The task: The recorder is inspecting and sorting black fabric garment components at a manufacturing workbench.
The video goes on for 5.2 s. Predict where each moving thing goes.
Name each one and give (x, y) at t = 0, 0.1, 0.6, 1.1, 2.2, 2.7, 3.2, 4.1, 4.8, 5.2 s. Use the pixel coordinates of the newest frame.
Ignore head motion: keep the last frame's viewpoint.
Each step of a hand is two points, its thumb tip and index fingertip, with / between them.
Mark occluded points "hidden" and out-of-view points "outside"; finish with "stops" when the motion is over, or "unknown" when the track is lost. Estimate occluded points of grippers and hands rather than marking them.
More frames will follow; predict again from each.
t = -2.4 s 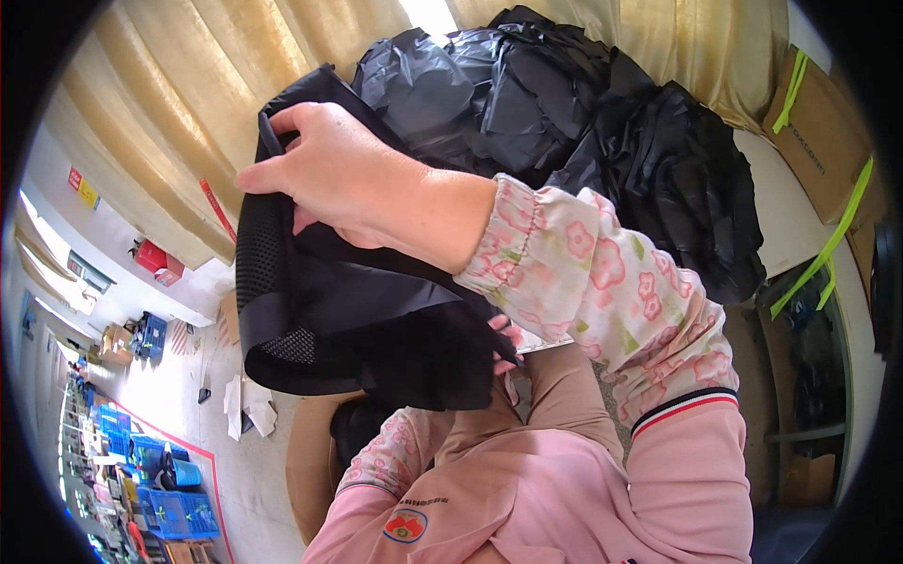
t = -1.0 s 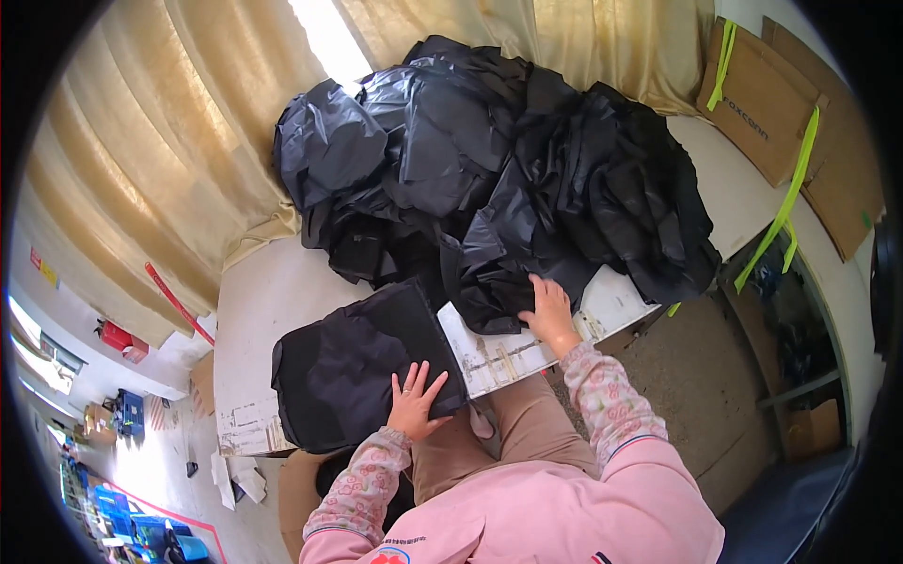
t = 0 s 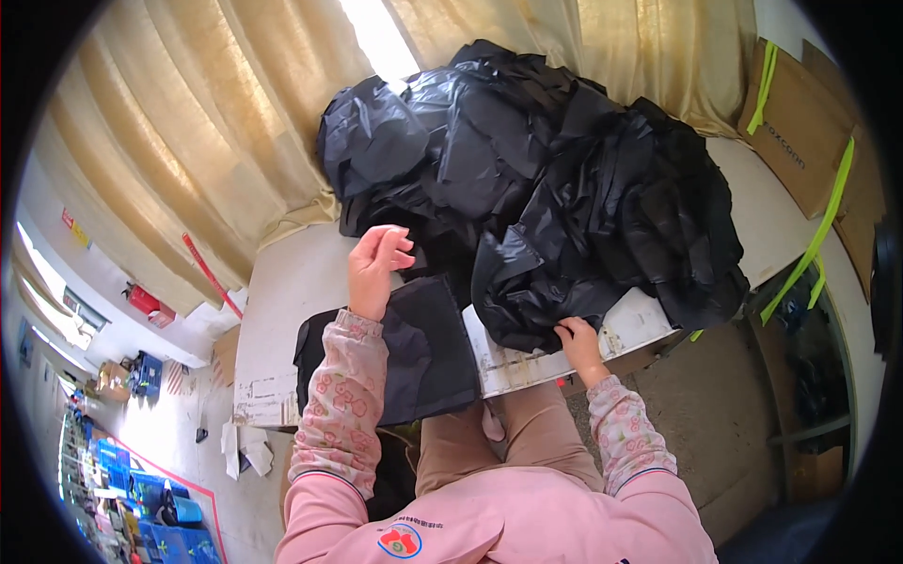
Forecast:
black fabric piece with mesh panels: (444, 254) (444, 254) (457, 273) (425, 273) (435, 370) (463, 386) (450, 383) (414, 381) (454, 282) (455, 263)
left hand: (404, 237)/(411, 234) (440, 264)/(423, 246) (419, 239)/(410, 250) (387, 227)/(411, 232) (409, 315)/(413, 294) (424, 345)/(436, 320) (385, 326)/(427, 323) (369, 312)/(382, 298) (380, 374)/(414, 338) (460, 338)/(487, 325)
right hand: (559, 329)/(561, 326) (557, 327)/(561, 324) (565, 342)/(570, 325) (431, 324)/(436, 273) (502, 331)/(500, 309) (511, 271)/(510, 252) (581, 241)/(577, 243) (498, 305)/(505, 294) (534, 151)/(535, 158) (528, 101)/(511, 118)

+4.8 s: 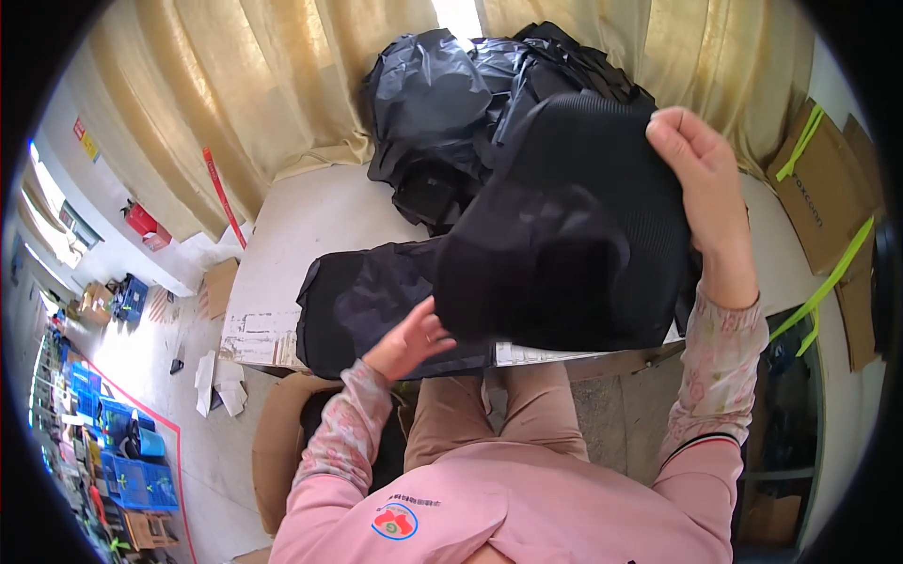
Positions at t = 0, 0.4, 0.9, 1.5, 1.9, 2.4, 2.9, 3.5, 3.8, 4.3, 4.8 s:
black fabric piece with mesh panels: (564, 233) (561, 216) (517, 311) (462, 333) (466, 267) (396, 265) (392, 303) (401, 304) stops
black fabric piece with mesh panels: hidden hidden hidden hidden hidden hidden (575, 256) (575, 256) (567, 259) (546, 284) (535, 291)
left hand: (416, 320)/(452, 290) (497, 301)/(522, 294) (424, 355)/(451, 352) (330, 291)/(378, 270) (318, 270)/(328, 270) (269, 266)/(274, 264) (461, 385)/(475, 336) (457, 386)/(482, 351) (470, 386)/(481, 338) (482, 295)/(490, 285) (532, 393)/(545, 373)
right hand: (653, 139)/(647, 146) (674, 98)/(650, 105) (566, 238)/(580, 236) (579, 233)/(586, 232) (591, 239)/(580, 216) (490, 226)/(477, 162) (475, 315)/(489, 287) (537, 223)/(549, 215) (545, 288)/(555, 283) (517, 334)/(536, 325) (564, 332)/(572, 340)

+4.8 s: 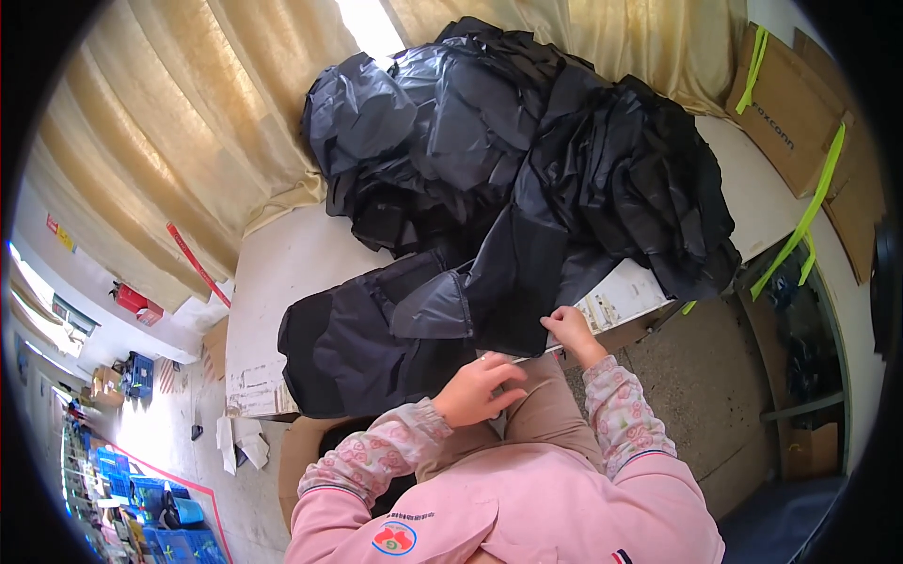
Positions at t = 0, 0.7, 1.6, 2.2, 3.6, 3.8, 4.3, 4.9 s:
black fabric piece with mesh panels: (501, 289) (502, 252) (479, 330) (524, 342) (492, 312) (499, 247) (482, 251) (457, 295)
left hand: (513, 394)/(520, 371) (438, 237)/(446, 217) (448, 298)/(453, 289) (484, 324)/(506, 340) (389, 283)/(399, 286) (384, 341)/(413, 311) (473, 307)/(510, 303) (307, 308)/(342, 311)
right hand: (540, 322)/(551, 327) (471, 298)/(483, 256) (551, 273)/(541, 241) (534, 232)/(537, 214) (543, 226)/(556, 222) (580, 120)/(569, 130) (561, 128)/(550, 135) (575, 217)/(568, 212)

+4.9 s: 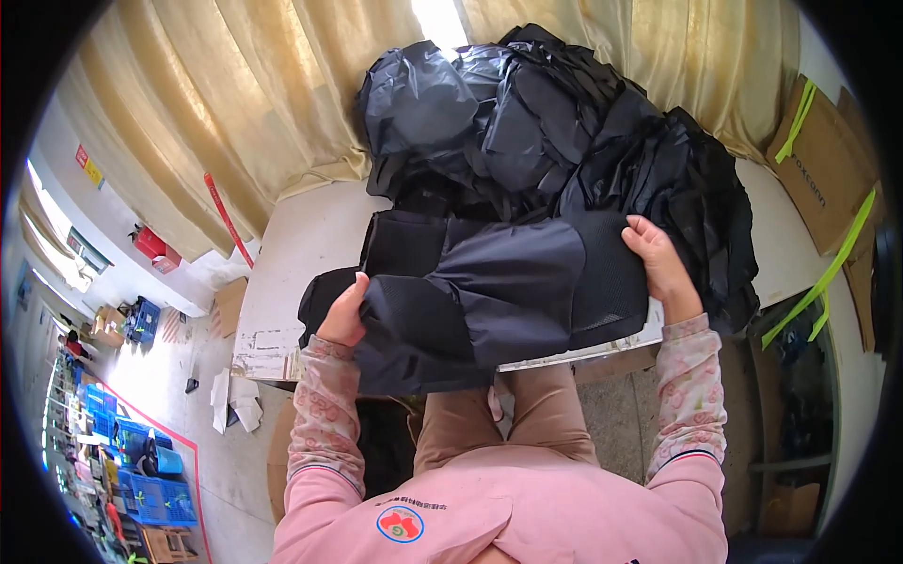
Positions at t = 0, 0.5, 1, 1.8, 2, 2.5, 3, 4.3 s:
black fabric piece with mesh panels: (501, 289) (539, 245) (369, 298) (385, 309) (407, 313) (401, 309) (414, 306) (414, 306)
black fabric piece with mesh panels: hidden hidden hidden (574, 269) (574, 269) (574, 269) (574, 269) (591, 345)
left hand: (350, 274)/(384, 284) (397, 290)/(409, 291) (325, 320)/(337, 318) (292, 315)/(281, 296) (337, 307)/(321, 290) (467, 399)/(493, 361) (472, 394)/(495, 359) (558, 385)/(557, 359)
right hand: (623, 236)/(617, 231) (613, 124)/(581, 113) (232, 202)/(271, 163) (472, 315)/(478, 291) (477, 329)/(488, 310) (466, 255)/(474, 262) (471, 309)/(471, 284) (553, 314)/(552, 315)

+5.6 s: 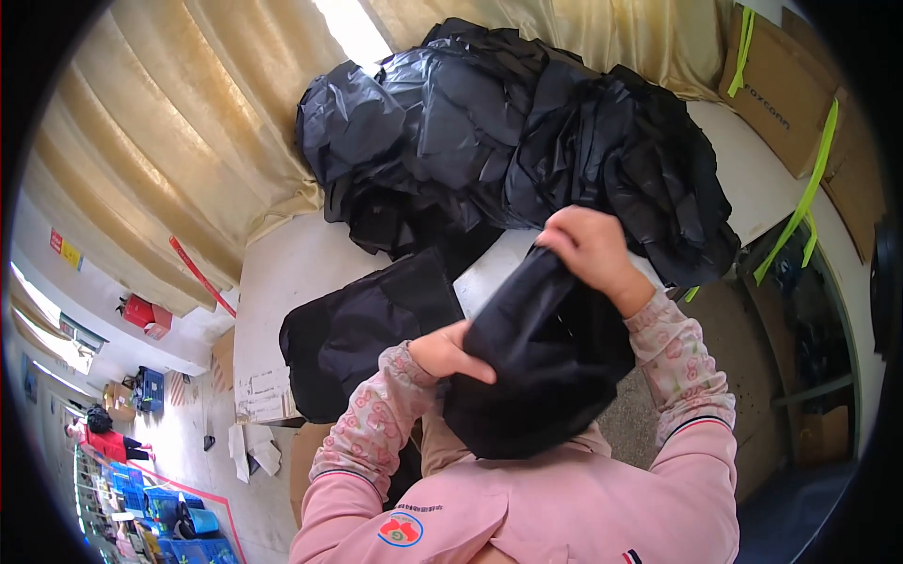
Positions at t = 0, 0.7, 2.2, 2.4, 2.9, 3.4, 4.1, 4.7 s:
black fabric piece with mesh panels: (536, 360) (499, 337) (499, 326) (494, 313) (487, 214) (480, 292) (448, 255) (323, 300)
left hand: (489, 380)/(511, 342) (451, 280)/(476, 273) (414, 257)/(409, 228) (392, 250)/(387, 231) (487, 334)/(507, 322) (491, 295)/(527, 294) (333, 287)/(334, 271) (392, 339)/(400, 327)
right hand: (548, 238)/(557, 232) (537, 267)/(536, 229) (540, 303)/(544, 278) (542, 259)/(551, 245) (533, 94)/(520, 100) (538, 223)/(537, 205) (647, 173)/(636, 158) (178, 223)/(209, 187)

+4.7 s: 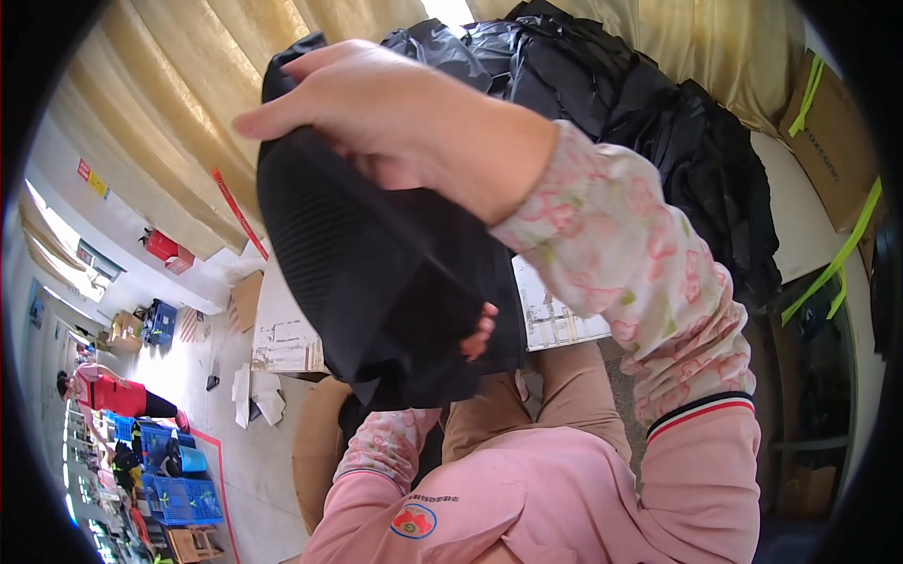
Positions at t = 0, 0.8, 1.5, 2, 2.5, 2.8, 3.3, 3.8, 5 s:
black fabric piece with mesh panels: (374, 254) (421, 305) (405, 305) stops
black fabric piece with mesh panels: hidden (723, 222) (723, 222) (703, 237) (652, 256) (622, 253) (600, 240) (606, 238) (564, 314)
left hand: (436, 305)/(446, 295) (454, 335)/(440, 298) (496, 376)/(495, 329) (495, 374)/(491, 328) (501, 375)/(500, 326) (511, 362)/(503, 309) (592, 272)/(573, 212) (570, 233)/(555, 206) (513, 237)/(553, 251)
right hand: (250, 128)/(287, 102) (493, 304)/(507, 282) (694, 270)/(717, 242) (663, 259)/(663, 252) (616, 263)/(624, 246) (670, 265)/(679, 258) (596, 213)/(605, 217) (584, 242)/(587, 220) (620, 227)/(622, 203)

